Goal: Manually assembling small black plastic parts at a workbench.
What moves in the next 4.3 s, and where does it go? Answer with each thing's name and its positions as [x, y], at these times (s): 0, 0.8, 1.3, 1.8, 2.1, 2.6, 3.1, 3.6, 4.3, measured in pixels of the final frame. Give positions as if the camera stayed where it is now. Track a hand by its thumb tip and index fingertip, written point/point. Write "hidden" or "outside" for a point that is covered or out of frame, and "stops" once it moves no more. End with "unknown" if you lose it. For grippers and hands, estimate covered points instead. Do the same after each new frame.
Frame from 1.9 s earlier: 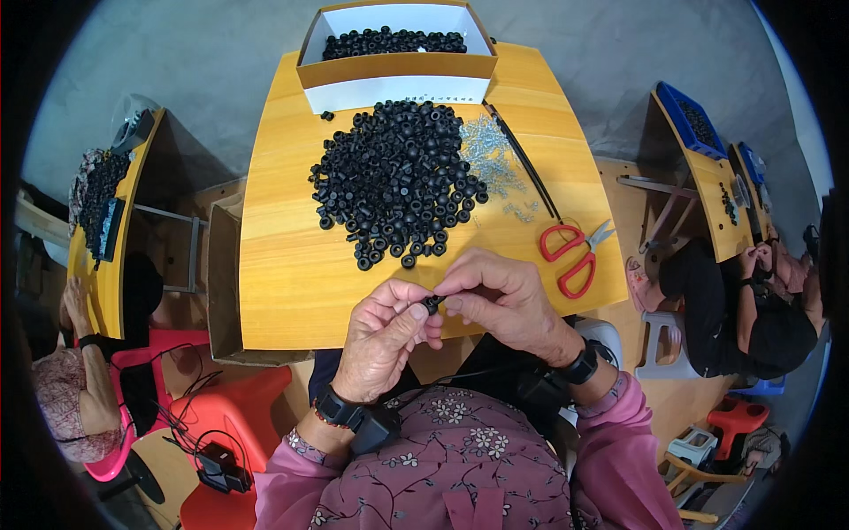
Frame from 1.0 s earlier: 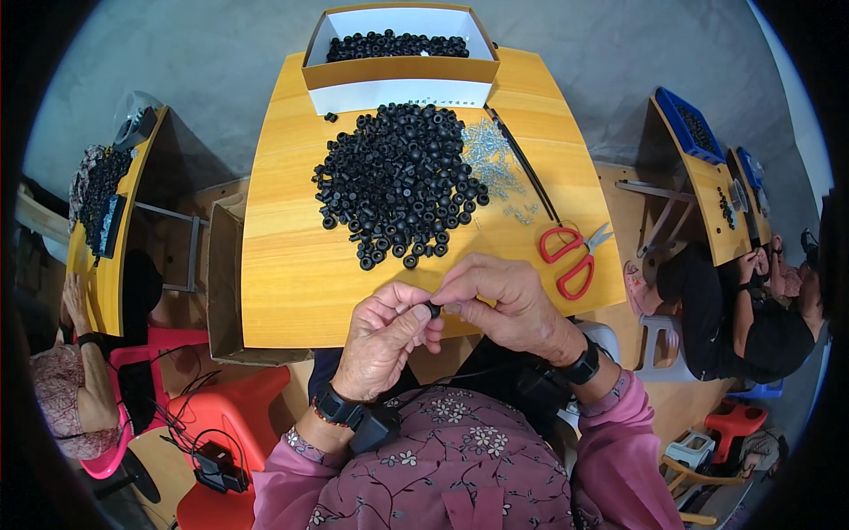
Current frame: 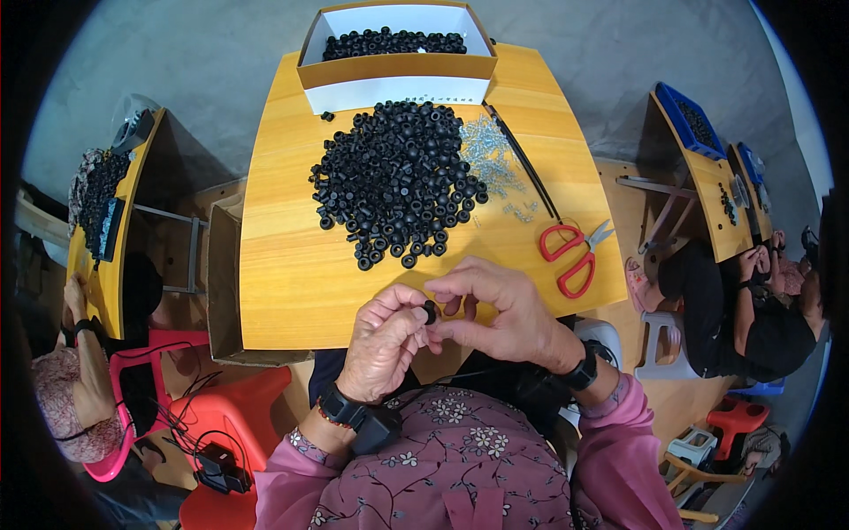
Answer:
black plastic cord-lock barrel: [428, 313] [436, 309] [430, 305] [431, 307] [430, 306] [427, 310] [427, 304] [430, 300] [410, 295]
left hand: [421, 311]/[424, 303] [421, 306]/[428, 298] [422, 306]/[427, 304] [427, 310]/[431, 310] [417, 306]/[422, 308] [414, 305]/[419, 303] [415, 303]/[421, 302] [423, 303]/[431, 303] [404, 301]/[404, 294]
right hand: [444, 327]/[430, 290] [442, 323]/[439, 288] [435, 322]/[433, 289] [434, 325]/[434, 298] [428, 322]/[432, 299] [431, 325]/[423, 293] [429, 321]/[440, 302] [433, 318]/[445, 304] [485, 225]/[492, 220]

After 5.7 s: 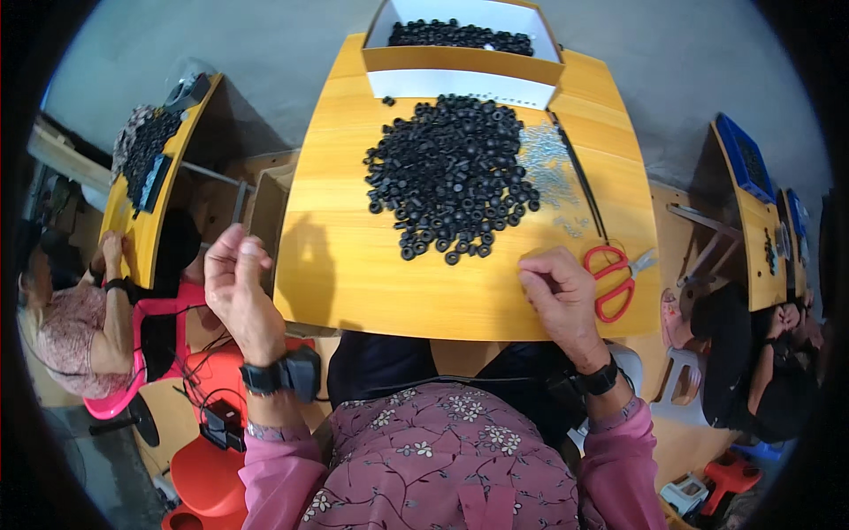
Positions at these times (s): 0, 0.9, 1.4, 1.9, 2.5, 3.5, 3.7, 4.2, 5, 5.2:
black plastic cord-lock barrel: [452, 257] [448, 272] [456, 291] [453, 286] [456, 289] [457, 290] [447, 279] [447, 281] [455, 285] [455, 286]
small metal spring: [521, 270] [507, 266] [514, 268] [464, 274] hidden [459, 289] [448, 279] [449, 281] [455, 286] [455, 285]
small black plastic plunger: hidden hidden hidden [469, 251] [469, 251] [469, 251] [469, 250] [475, 262] [486, 277] [483, 277]
left hand: [254, 245]/[244, 233] [433, 279]/[439, 270] [443, 293]/[442, 282] [442, 293]/[444, 272] [451, 295]/[449, 276] [452, 296]/[457, 278] [440, 286]/[441, 271] [445, 289]/[445, 274] stops
right hand: [526, 275]/[524, 269] [519, 280]/[516, 268] [517, 281]/[516, 274] [476, 288]/[469, 270] [478, 304]/[459, 281] [479, 299]/[475, 283] [481, 261]/[481, 249] [477, 272]/[484, 259] [489, 283]/[481, 266] [487, 283]/[480, 268]

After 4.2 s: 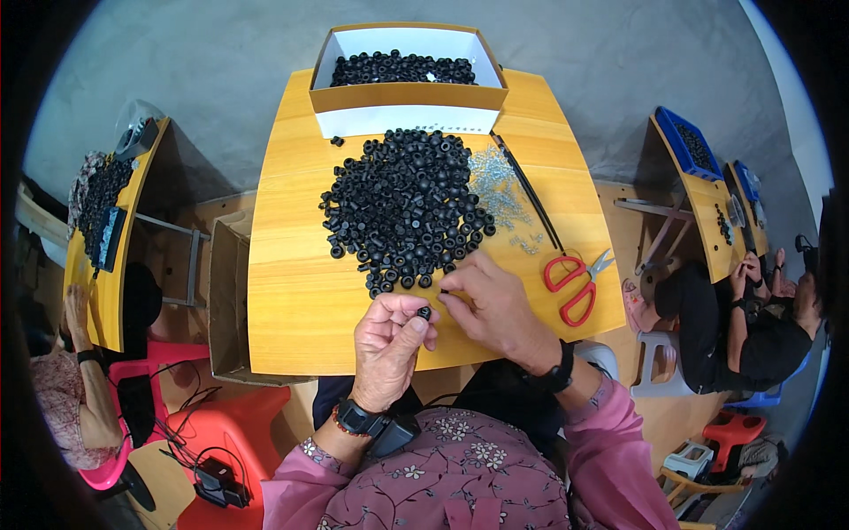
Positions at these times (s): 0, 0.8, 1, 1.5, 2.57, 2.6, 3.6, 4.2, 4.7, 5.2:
black plastic cord-lock barrel: [423, 314] [429, 317] [429, 317] [430, 315] [432, 319] [432, 319] [444, 331] [440, 332] [442, 337] [441, 328]
small black plastic plunger: [444, 291] [458, 304] [455, 305] [456, 301] [441, 315] [442, 315] [450, 329] [443, 330] hidden hidden
left hand: [420, 321]/[418, 306] [425, 323]/[423, 307] [425, 323]/[424, 308] [426, 323]/[425, 307] [433, 327]/[423, 308] [434, 327]/[423, 309] [435, 329]/[432, 323] [428, 327]/[422, 322] [430, 326]/[432, 321] [431, 324]/[431, 315]
right hand: [447, 300]/[452, 287] [461, 309]/[451, 295] [459, 309]/[450, 296] [459, 307]/[449, 292] [449, 322]/[441, 304] [449, 323]/[440, 305] [462, 331]/[443, 319] [458, 330]/[435, 317] [455, 334]/[432, 321] [442, 350]/[438, 312]

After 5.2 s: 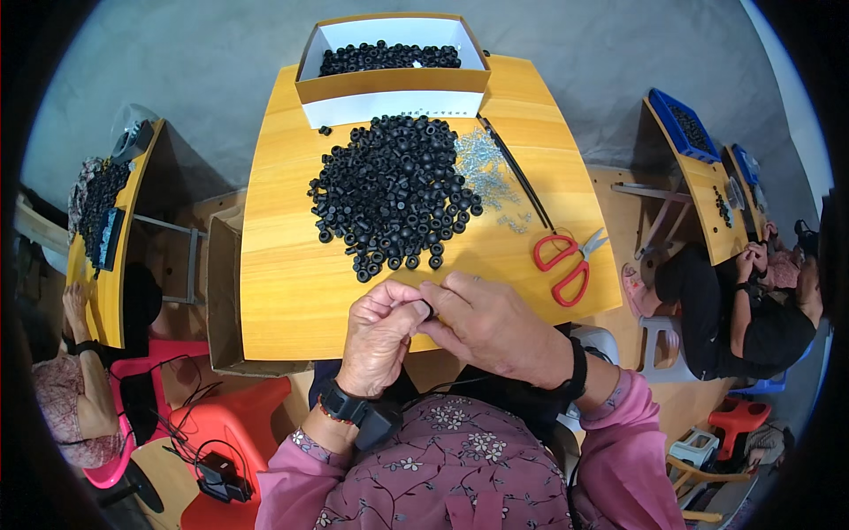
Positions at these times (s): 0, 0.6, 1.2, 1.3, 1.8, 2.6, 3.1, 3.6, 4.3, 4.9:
left hand: [419, 305]/[418, 296] [417, 304]/[410, 291] [422, 304]/[418, 288] [425, 306]/[427, 297] [428, 309]/[430, 315] stops
right hand: [429, 331]/[422, 292] [434, 322]/[434, 290] [439, 325]/[443, 298] [438, 325]/[444, 296] [435, 328]/[430, 293] [460, 317]/[430, 292] [446, 313]/[437, 304] [440, 313]/[437, 305] [435, 324]/[438, 298] [433, 324]/[447, 314]

